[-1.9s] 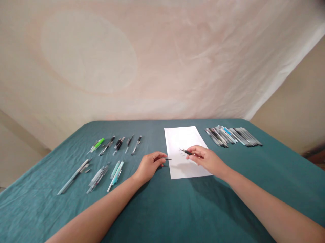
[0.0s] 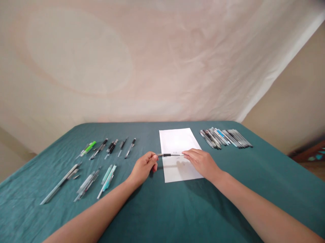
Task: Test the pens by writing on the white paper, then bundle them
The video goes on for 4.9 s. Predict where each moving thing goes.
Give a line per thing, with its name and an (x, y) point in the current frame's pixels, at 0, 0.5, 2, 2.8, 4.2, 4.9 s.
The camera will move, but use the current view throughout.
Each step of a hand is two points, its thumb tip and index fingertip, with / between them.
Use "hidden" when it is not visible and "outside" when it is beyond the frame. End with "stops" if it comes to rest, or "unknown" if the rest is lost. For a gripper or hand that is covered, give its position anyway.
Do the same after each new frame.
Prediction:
clear pen with black grip: (171, 155) (203, 139) stops
translucent pen cap: (159, 156) (198, 133) hidden hidden hidden hidden
clear pen with black grip: (131, 148) (131, 148) (131, 148) (131, 148) (131, 148) (164, 160)
thin ink refill: (123, 147) (123, 147) (123, 147) (146, 153) (148, 157) (164, 160)
left hand: (157, 156)/(158, 162) (162, 168)/(164, 169) (123, 150)/(126, 144) (143, 160)/(146, 156) (139, 168)/(139, 165) (159, 167)/(159, 172)
right hand: (187, 156)/(183, 153) (210, 146)/(213, 146) (196, 152)/(196, 152) (196, 152)/(195, 152) (196, 152)/(195, 151) (186, 155)/(184, 157)

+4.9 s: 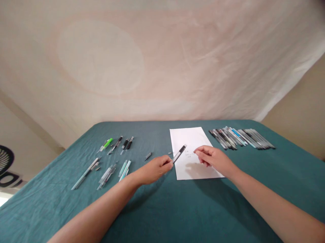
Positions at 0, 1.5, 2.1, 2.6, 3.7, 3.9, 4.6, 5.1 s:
clear pen with black grip: (177, 157) (186, 164) (186, 165) (184, 164) (181, 161) stops
thin ink refill: (176, 157) (204, 146) (194, 158) hidden hidden hidden hidden hidden
small metal pen tip cone: (170, 153) (170, 153) (170, 153) (170, 153) (192, 146) (191, 148) (190, 150) (189, 151)
left hand: (172, 163)/(171, 168) (179, 177)/(180, 180) (181, 178)/(181, 180) (180, 177)/(180, 179) (178, 174)/(178, 175) (178, 174)/(178, 175) (178, 174)/(179, 175) (178, 170)/(180, 176)
right hand: (198, 153)/(196, 155) (211, 141)/(208, 144) (197, 156)/(194, 154) (194, 151)/(191, 152) (199, 145)/(197, 145) (197, 145)/(195, 145) (193, 150)/(190, 149) (192, 151)/(188, 149)

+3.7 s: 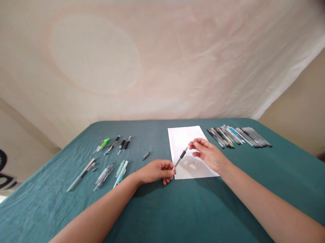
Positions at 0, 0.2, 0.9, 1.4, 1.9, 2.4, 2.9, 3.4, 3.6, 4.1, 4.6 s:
small metal pen tip cone: (189, 145) (189, 147) (187, 150) (187, 150) (187, 151) (187, 153) (186, 152) (187, 154) stops
left hand: (176, 174)/(176, 174) (176, 174)/(176, 174) (176, 174)/(177, 175) (175, 170)/(178, 176) (178, 175)/(175, 173) (175, 163)/(178, 170) (171, 158)/(172, 163) stops
right hand: (197, 145)/(195, 144) (195, 145)/(193, 144) (191, 149)/(188, 149) (190, 150)/(185, 148) (189, 151)/(185, 150) (188, 153)/(187, 153) (188, 157)/(185, 151) (188, 156)/(185, 155) (187, 158)/(184, 154) (188, 158)/(185, 157) (188, 158)/(187, 158)

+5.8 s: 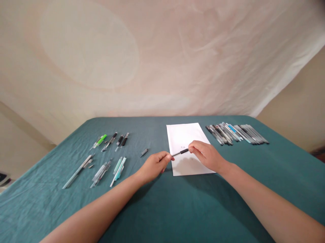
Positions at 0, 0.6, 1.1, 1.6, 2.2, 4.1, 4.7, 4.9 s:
clear pen with black grip: (178, 154) (176, 154) (175, 154) (216, 138) (206, 149) (201, 152) stops
small metal pen tip cone: (189, 149) hidden hidden (196, 140) (191, 152) (187, 155) stops
left hand: (172, 157)/(174, 162) (169, 155)/(171, 159) (169, 155)/(172, 157) (173, 166)/(178, 161) stops
right hand: (191, 150)/(191, 154) (190, 152)/(191, 156) (187, 155)/(185, 155) (201, 141)/(200, 141) (195, 150)/(197, 152) (190, 153)/(192, 155) stops

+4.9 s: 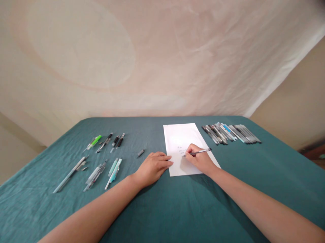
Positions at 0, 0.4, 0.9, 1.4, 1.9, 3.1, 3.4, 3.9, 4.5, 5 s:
clear pen with black grip: (197, 152) (197, 152) (198, 152) (198, 152) (198, 152) (198, 152) (198, 151) (203, 150) (198, 146) (183, 163)
translucent pen cap: (141, 153) (141, 153) (141, 153) (141, 153) (141, 153) (141, 153) (141, 153) (141, 153) (146, 148) (163, 154)
small metal pen tip cone: (183, 156) (184, 155) (184, 155) (184, 155) (184, 155) (185, 156) (185, 156) (187, 150) (192, 131) (170, 159)
left hand: (169, 166)/(175, 165) (169, 166)/(175, 165) (169, 166)/(176, 165) (169, 166)/(175, 165) (169, 166)/(175, 165) (169, 166)/(176, 165) (169, 166)/(175, 165) (163, 160)/(168, 158) (151, 151)/(151, 149) (162, 152)/(162, 153)
right hand: (187, 155)/(188, 156) (187, 155)/(188, 156) (187, 154)/(189, 156) (188, 153)/(189, 156) (188, 154)/(189, 156) (188, 153)/(189, 155) (188, 154)/(189, 156) (191, 150)/(191, 152) (196, 144)/(193, 139) (181, 166)/(174, 160)

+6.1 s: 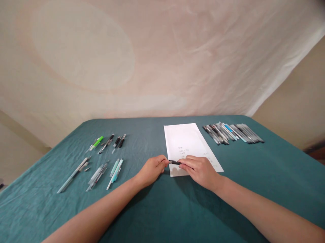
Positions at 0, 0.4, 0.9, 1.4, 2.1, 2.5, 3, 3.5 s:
clear pen with black grip: (183, 164) (182, 158) (190, 141) (209, 135) (207, 135) stops
translucent pen cap: (170, 161) (170, 156) (177, 130) (204, 128) hidden hidden hidden hidden
left hand: (168, 161)/(165, 169) (166, 154)/(164, 163) (165, 157)/(166, 159) (167, 163)/(169, 165) (132, 146)/(132, 148) (120, 171)/(114, 168) (116, 168)/(115, 166) (118, 168)/(116, 168)
right hand: (181, 166)/(177, 164) (182, 162)/(176, 159) (198, 146)/(195, 147) (215, 141)/(214, 139) (203, 145)/(204, 146) stops

